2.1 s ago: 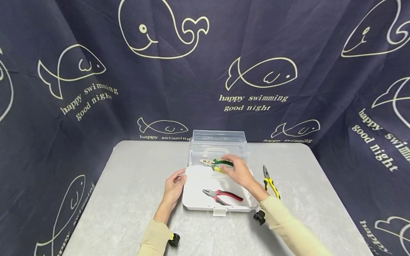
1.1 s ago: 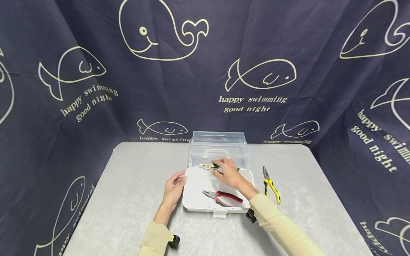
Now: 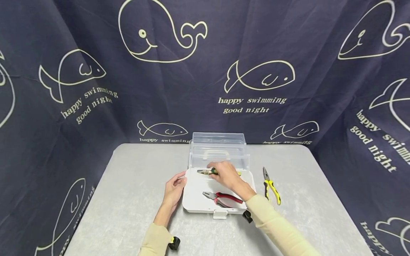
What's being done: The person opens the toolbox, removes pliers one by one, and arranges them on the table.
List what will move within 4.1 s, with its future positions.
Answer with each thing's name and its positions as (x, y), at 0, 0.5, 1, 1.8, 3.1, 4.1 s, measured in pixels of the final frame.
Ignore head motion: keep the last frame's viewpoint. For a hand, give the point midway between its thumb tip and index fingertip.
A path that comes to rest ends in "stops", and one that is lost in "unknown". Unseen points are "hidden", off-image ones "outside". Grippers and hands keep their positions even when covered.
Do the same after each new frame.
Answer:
green and yellow pliers: (215, 172) (220, 165) (231, 161) (263, 159) (292, 181) (283, 183)
right hand: (213, 174) (217, 167) (231, 158) (266, 153) (293, 173) (285, 176)

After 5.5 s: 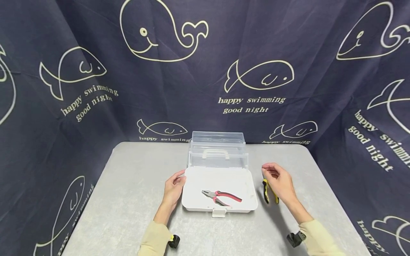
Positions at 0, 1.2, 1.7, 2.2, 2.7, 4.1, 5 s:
red and black pliers: (219, 196) (219, 196) (218, 196) (218, 196) (218, 199) (228, 189) (255, 174)
right hand: (266, 169) (230, 187) (221, 195) (219, 198) (219, 201) (223, 191) (259, 170)

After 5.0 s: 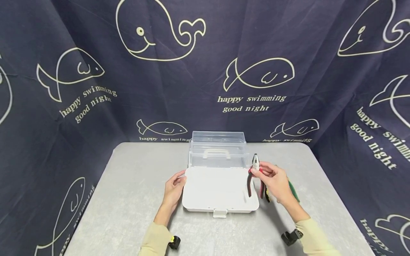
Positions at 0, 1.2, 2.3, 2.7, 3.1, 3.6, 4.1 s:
red and black pliers: (256, 174) (295, 170) (309, 180) (301, 183) stops
right hand: (259, 169) (299, 163) (309, 173) (304, 175) (304, 177) (308, 173) (304, 166)

